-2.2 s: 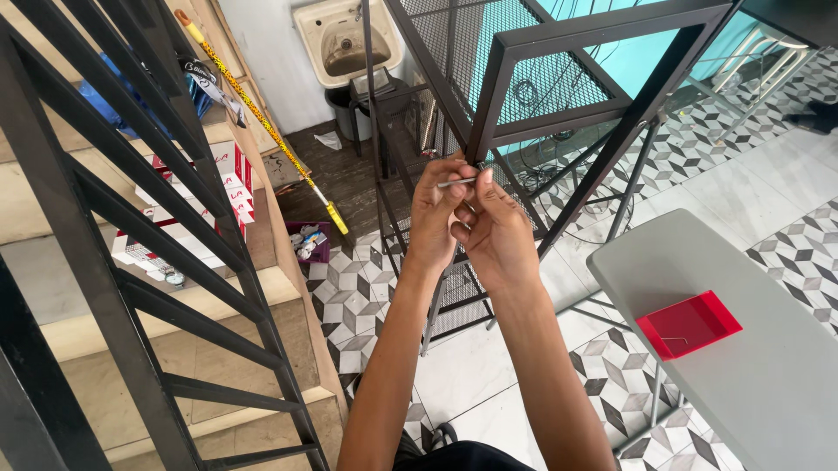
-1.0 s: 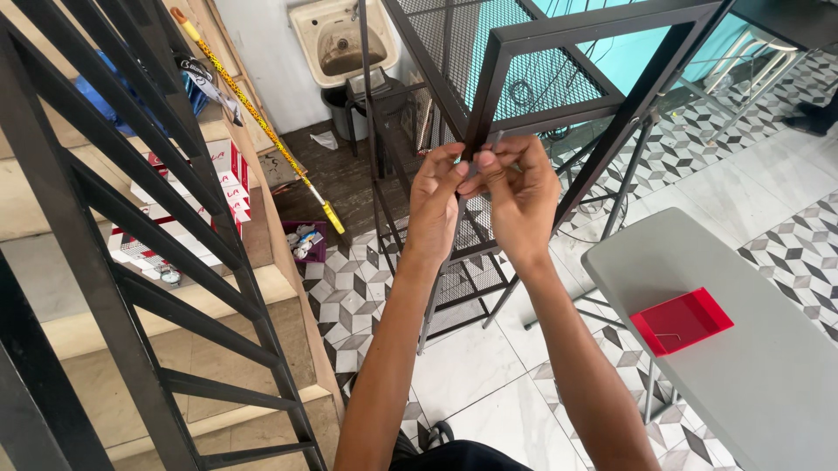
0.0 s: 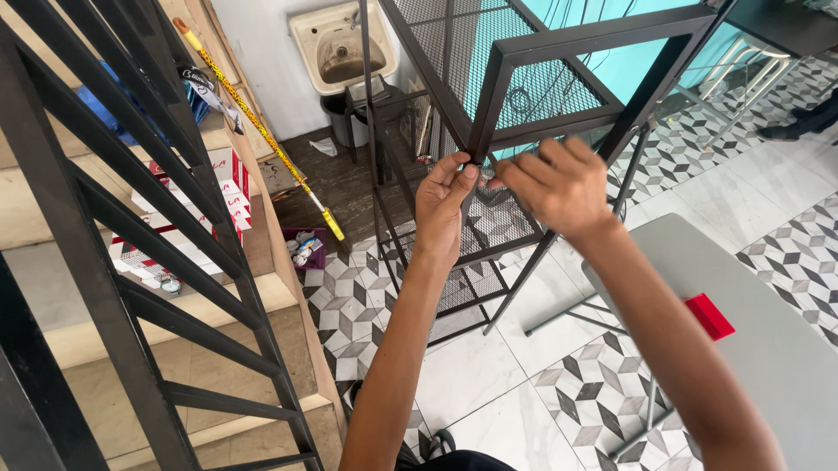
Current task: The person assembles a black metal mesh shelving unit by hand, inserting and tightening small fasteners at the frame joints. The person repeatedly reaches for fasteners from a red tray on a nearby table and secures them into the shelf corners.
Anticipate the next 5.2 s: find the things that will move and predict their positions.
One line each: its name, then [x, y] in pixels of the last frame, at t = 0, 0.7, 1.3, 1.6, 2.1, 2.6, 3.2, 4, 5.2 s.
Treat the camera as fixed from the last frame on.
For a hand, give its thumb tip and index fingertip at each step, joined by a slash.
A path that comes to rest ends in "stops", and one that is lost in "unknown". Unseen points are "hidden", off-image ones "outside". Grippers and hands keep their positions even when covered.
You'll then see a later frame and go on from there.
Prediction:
silver hex key: [487, 177] [448, 191] [439, 189] [439, 171] [492, 149] [488, 163] [491, 181] [484, 188] [481, 180]
left hand: [473, 171]/[473, 160] [464, 185]/[464, 164] [456, 182]/[453, 161] [447, 186]/[451, 160] [470, 178]/[463, 162] [477, 176]/[463, 159] [476, 183]/[468, 175] [471, 178]/[466, 174] [464, 174]/[475, 152]
right hand: [485, 178]/[506, 172] [480, 179]/[449, 190] [473, 192]/[454, 163] [481, 186]/[452, 170] [484, 163]/[481, 161] [489, 162]/[488, 141] [505, 175]/[511, 170] [495, 192]/[510, 179] [478, 191]/[484, 210]

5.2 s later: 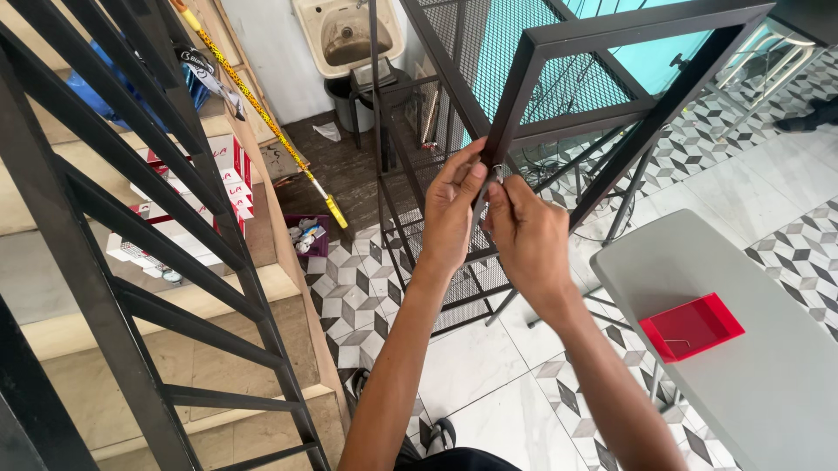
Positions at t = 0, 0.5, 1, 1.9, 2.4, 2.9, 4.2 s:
silver hex key: [496, 177] [480, 177] [484, 197] [519, 183] [508, 181] [494, 185] [501, 172]
left hand: [478, 169]/[489, 146] [448, 169]/[483, 145] [485, 174]/[493, 147] [496, 176]/[497, 145] [493, 174]/[493, 144] [486, 175]/[486, 147] [470, 173]/[487, 146]
right hand: [493, 189]/[498, 209] [509, 174]/[482, 178] [506, 189]/[482, 214] [513, 184]/[519, 176] [505, 182]/[517, 177] [500, 188]/[511, 191] [500, 184]/[514, 195]

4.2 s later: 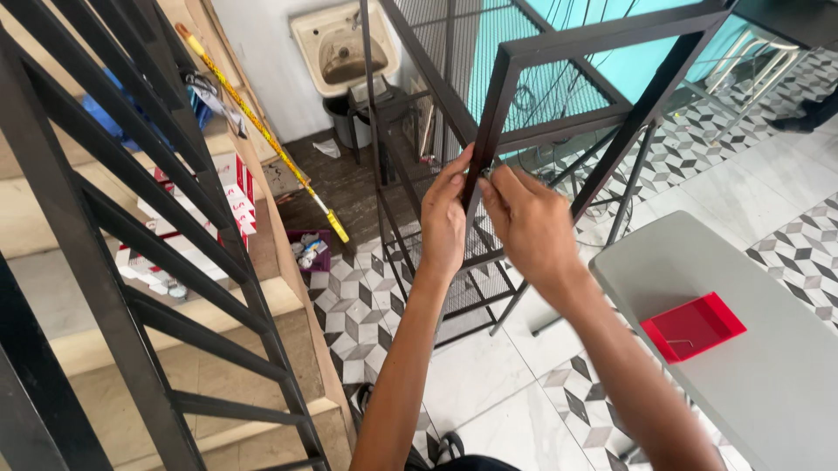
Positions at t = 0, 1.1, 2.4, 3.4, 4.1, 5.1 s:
black metal mesh shelving unit: [505, 141] [505, 141] [505, 141] [535, 152] [436, 166] [389, 184]
silver hex key: [486, 173] [485, 175] [463, 168] hidden hidden hidden
left hand: [457, 175]/[473, 149] [457, 174]/[470, 147] [438, 170]/[465, 144] [499, 232]/[484, 221] [358, 221]/[336, 220] [433, 295]/[393, 287]
right hand: [485, 184]/[500, 194] [485, 182]/[502, 190] [490, 165]/[472, 168] [637, 191]/[621, 191] [505, 242]/[495, 243] [451, 235]/[454, 237]

